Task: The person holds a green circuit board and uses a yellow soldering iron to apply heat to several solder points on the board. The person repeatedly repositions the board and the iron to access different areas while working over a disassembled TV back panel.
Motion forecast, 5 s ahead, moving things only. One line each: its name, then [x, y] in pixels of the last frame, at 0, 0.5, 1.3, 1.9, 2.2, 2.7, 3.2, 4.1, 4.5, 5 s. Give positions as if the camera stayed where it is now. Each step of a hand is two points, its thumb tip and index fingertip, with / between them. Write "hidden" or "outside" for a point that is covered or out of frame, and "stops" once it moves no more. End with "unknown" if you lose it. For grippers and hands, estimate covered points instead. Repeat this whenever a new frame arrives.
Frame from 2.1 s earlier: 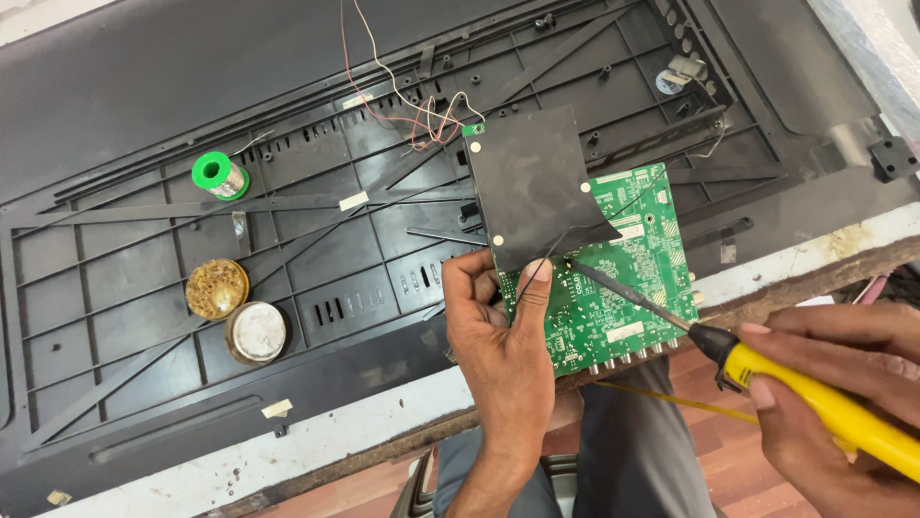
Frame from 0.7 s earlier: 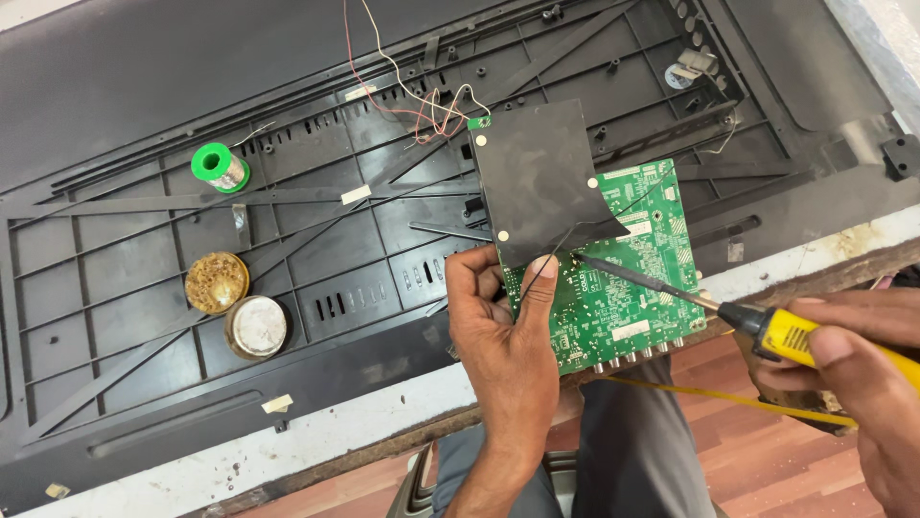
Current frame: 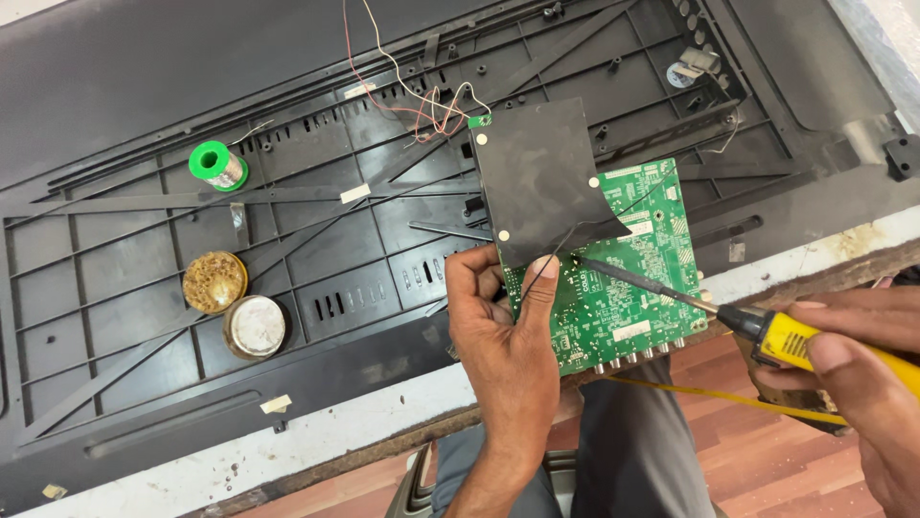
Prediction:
yellow soldering iron: [786, 340] [789, 341] [810, 307] [807, 269] [803, 273] [796, 281] [796, 276] [783, 309] stops
right hand: [843, 345]/[814, 311] [847, 346]/[818, 312] [861, 294]/[817, 283] [854, 250]/[821, 250] [847, 257]/[817, 243] [823, 278]/[806, 250] [823, 269]/[807, 245] [793, 319]/[800, 288] [794, 320]/[801, 287] [805, 314]/[809, 281]

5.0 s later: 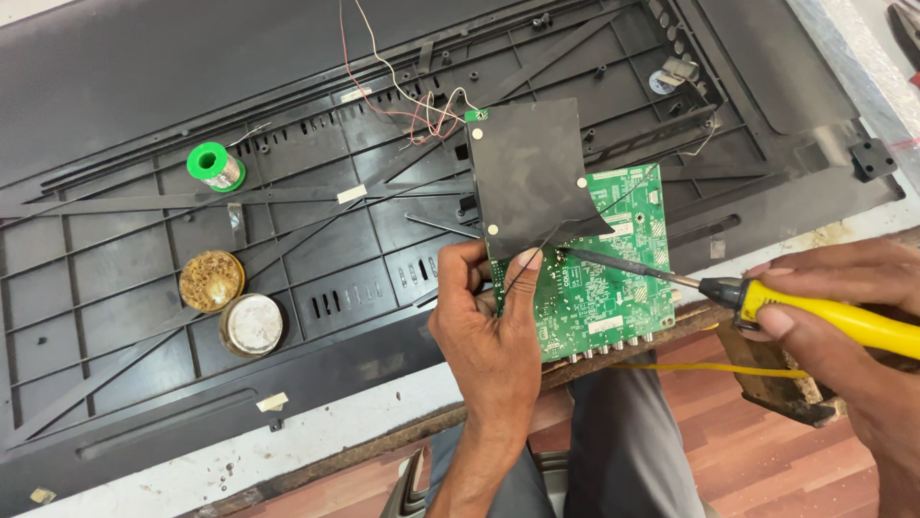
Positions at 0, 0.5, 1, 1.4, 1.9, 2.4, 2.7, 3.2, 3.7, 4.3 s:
yellow soldering iron: [759, 302] [761, 302] [758, 305] [762, 303] [760, 304] [752, 309] [747, 312] [752, 313] [748, 318] [746, 317]
right hand: [778, 311]/[781, 280] [785, 307]/[781, 277] [785, 312]/[784, 280] [788, 308]/[787, 278] [782, 309]/[785, 282] [766, 311]/[773, 294] [760, 313]/[764, 289] [760, 313]/[769, 276] [758, 321]/[763, 284] [756, 321]/[763, 287]

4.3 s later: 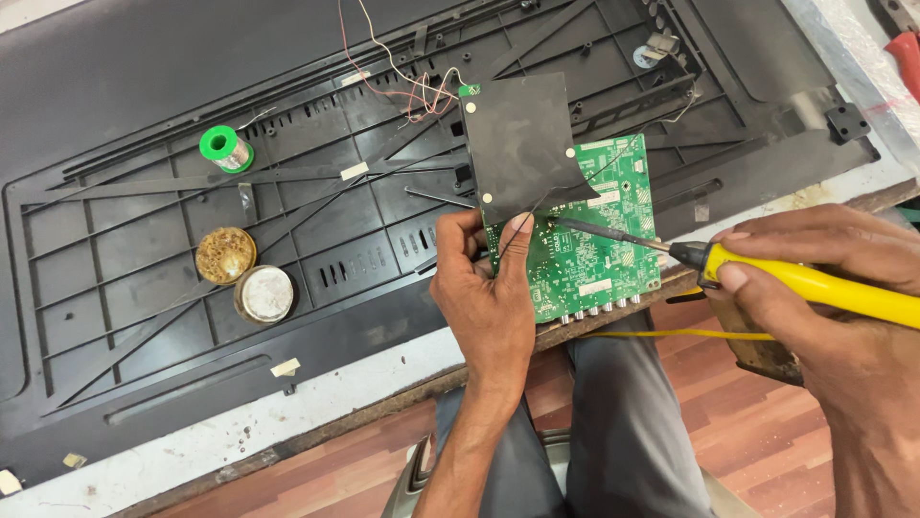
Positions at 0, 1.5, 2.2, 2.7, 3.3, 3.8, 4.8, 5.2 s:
yellow soldering iron: [722, 263] [733, 238] [722, 239] [729, 246] [735, 269] [686, 330] [729, 279] [717, 266]
right hand: [731, 266]/[736, 233] [769, 213]/[749, 225] [743, 208]/[731, 228] [760, 220]/[743, 226] [766, 258]/[751, 249] [686, 345]/[705, 315] [761, 266]/[741, 269] [743, 239]/[729, 248]

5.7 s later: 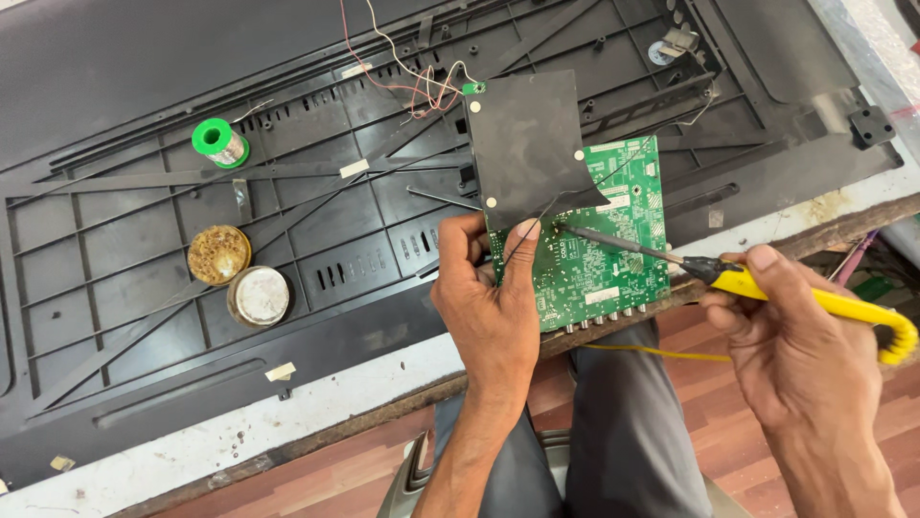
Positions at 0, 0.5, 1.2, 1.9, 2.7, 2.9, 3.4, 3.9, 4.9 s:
yellow soldering iron: [735, 279] [703, 341] [747, 259] [742, 241] [742, 244] [733, 238] [744, 247] [729, 305] [713, 327]
right hand: [768, 255]/[747, 262] [708, 349]/[730, 328] [781, 236]/[765, 249] [768, 221]/[752, 230] [769, 213]/[755, 229] [753, 204]/[748, 218] [771, 221]/[756, 233] [746, 296]/[750, 284] [719, 327]/[744, 309]

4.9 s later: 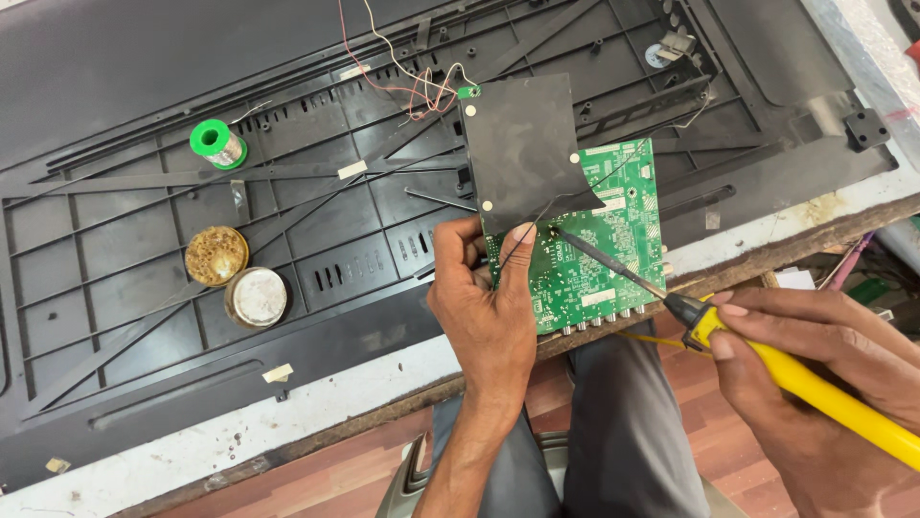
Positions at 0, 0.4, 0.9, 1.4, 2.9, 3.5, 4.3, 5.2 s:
yellow soldering iron: [712, 328] [722, 315] [731, 297] [742, 266] [737, 287] [729, 263] [739, 276] [678, 360]
right hand: [717, 328]/[742, 310] [720, 316]/[742, 293] [744, 298]/[753, 269] [773, 250]/[754, 249] [771, 276]/[754, 271] [758, 235]/[741, 247] [767, 262]/[748, 267] [672, 363]/[697, 345]

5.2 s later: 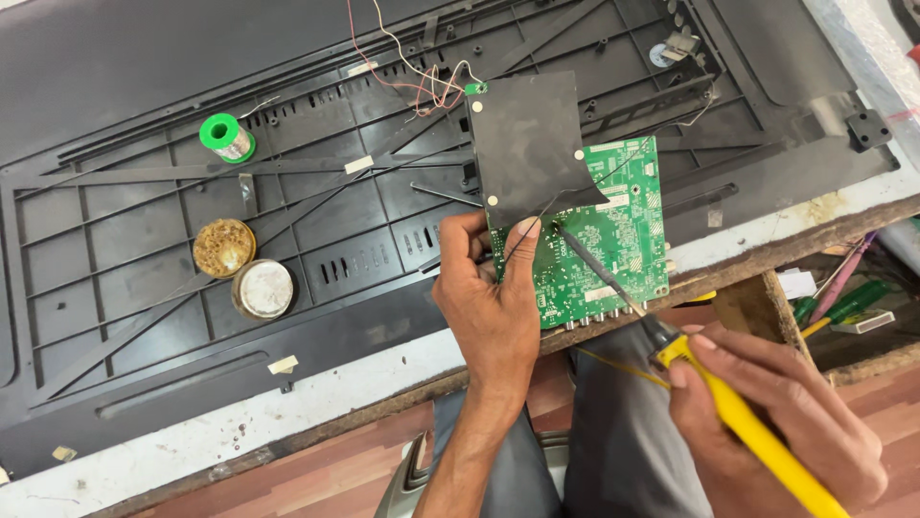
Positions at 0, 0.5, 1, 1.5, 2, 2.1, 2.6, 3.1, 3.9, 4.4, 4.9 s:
yellow soldering iron: [678, 354] [708, 331] [725, 284] [719, 275] [732, 288] [730, 297] [663, 367] [656, 354] [680, 357] stops
right hand: [672, 357]/[697, 339] [731, 328]/[730, 329] [759, 266]/[736, 272] [744, 250]/[732, 263] [766, 274]/[748, 283] [760, 291]/[748, 293] [670, 366]/[692, 350] [657, 354]/[688, 335] [678, 352]/[706, 351] [682, 361]/[710, 355] [671, 353]/[694, 345]

